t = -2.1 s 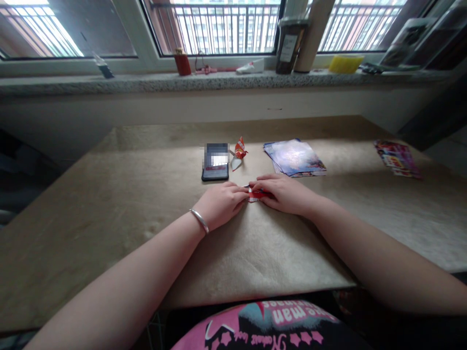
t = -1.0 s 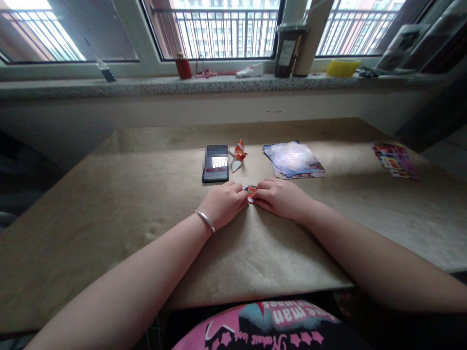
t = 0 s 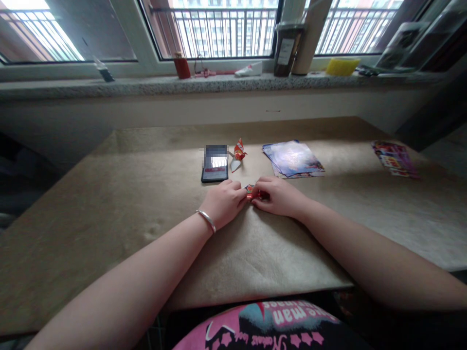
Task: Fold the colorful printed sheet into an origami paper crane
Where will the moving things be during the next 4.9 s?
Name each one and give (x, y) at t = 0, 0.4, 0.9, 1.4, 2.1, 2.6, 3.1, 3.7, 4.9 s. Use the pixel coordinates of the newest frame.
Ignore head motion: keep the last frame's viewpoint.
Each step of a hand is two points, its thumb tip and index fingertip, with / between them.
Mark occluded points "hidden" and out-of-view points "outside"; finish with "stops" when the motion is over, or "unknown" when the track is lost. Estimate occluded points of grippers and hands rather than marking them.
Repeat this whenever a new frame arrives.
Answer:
left hand: (249, 198)/(242, 200) (246, 200)/(241, 203) (246, 202)/(251, 199) (243, 202)/(248, 200) (246, 201)/(249, 201) (245, 201)/(249, 201) (245, 201)/(248, 201) (240, 201)/(246, 203) (242, 201)/(252, 198)
right hand: (255, 200)/(254, 200) (254, 198)/(254, 200) (255, 196)/(261, 200) (256, 196)/(257, 195) (257, 195)/(257, 196) (256, 195)/(256, 196) (259, 197)/(255, 201) (262, 196)/(260, 199) (262, 193)/(257, 190)

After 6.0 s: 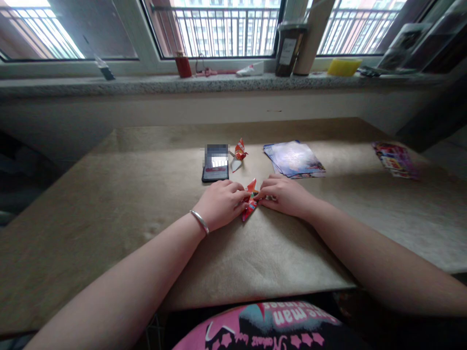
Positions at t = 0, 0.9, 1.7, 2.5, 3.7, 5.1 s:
left hand: (249, 203)/(250, 198) (245, 202)/(249, 200) (244, 201)/(241, 202) (246, 202)/(248, 202) (245, 202)/(243, 203) (240, 203)/(243, 206)

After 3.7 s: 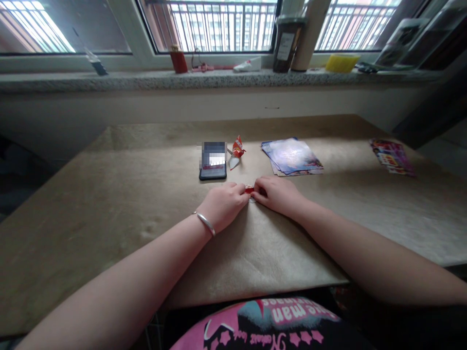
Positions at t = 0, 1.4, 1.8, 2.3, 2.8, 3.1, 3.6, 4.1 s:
left hand: (244, 200)/(243, 201) (240, 201)/(243, 204) (237, 202)/(242, 205) (235, 200)/(239, 203) (241, 198)/(244, 195) (244, 198)/(248, 179) (246, 199)/(249, 175) (245, 200)/(252, 179)
right hand: (253, 194)/(258, 195) (262, 199)/(261, 204) (267, 199)/(264, 204) (270, 198)/(267, 203) (261, 194)/(256, 185) (258, 196)/(255, 186) (257, 200)/(256, 188) (255, 195)/(252, 189)

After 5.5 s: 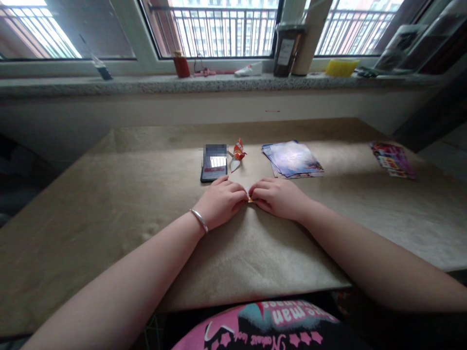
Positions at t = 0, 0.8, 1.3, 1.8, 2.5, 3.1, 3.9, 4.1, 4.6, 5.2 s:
right hand: (255, 200)/(253, 201) (258, 200)/(255, 202) (262, 198)/(263, 200) (255, 201)/(253, 203) (253, 202)/(253, 203) (253, 198)/(254, 200) (253, 195)/(256, 197) (253, 196)/(256, 197) (253, 196)/(256, 196) (257, 197)/(253, 200)

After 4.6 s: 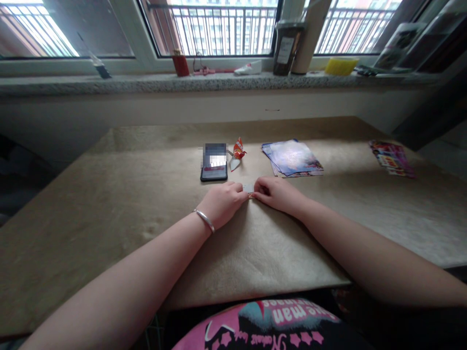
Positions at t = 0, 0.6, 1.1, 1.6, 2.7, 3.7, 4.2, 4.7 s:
left hand: (244, 200)/(242, 200) (245, 199)/(245, 200) (245, 200)/(247, 200) (244, 201)/(244, 201) (242, 202)/(247, 202) (246, 203)/(245, 203) (237, 203)/(242, 204) (230, 202)/(238, 205)
right hand: (254, 195)/(257, 195) (258, 196)/(254, 199) (258, 196)/(255, 198) (259, 198)/(257, 200) (270, 198)/(266, 202) (260, 200)/(259, 203) (262, 200)/(257, 203) (265, 199)/(260, 203)

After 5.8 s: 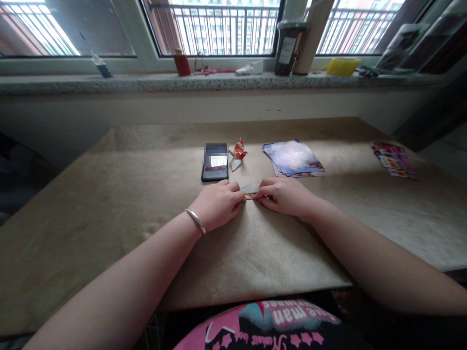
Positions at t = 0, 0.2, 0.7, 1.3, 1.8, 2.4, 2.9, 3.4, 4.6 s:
red printed origami paper: (250, 193) (252, 191) (252, 193) (256, 199) (255, 205) (254, 200) (253, 199) stops
left hand: (241, 203)/(242, 201) (243, 204)/(250, 199) (244, 203)/(250, 199) (243, 201)/(249, 201) (243, 203)/(252, 199) (256, 220)/(255, 200) (245, 202)/(250, 197) (245, 201)/(244, 203) (245, 201)/(245, 202)
right hand: (262, 200)/(257, 201) (263, 199)/(260, 200) (261, 194)/(250, 187) (258, 194)/(249, 192) (258, 194)/(254, 196) (264, 200)/(256, 202) (262, 202)/(256, 201) (257, 201)/(255, 202) (257, 196)/(261, 198)

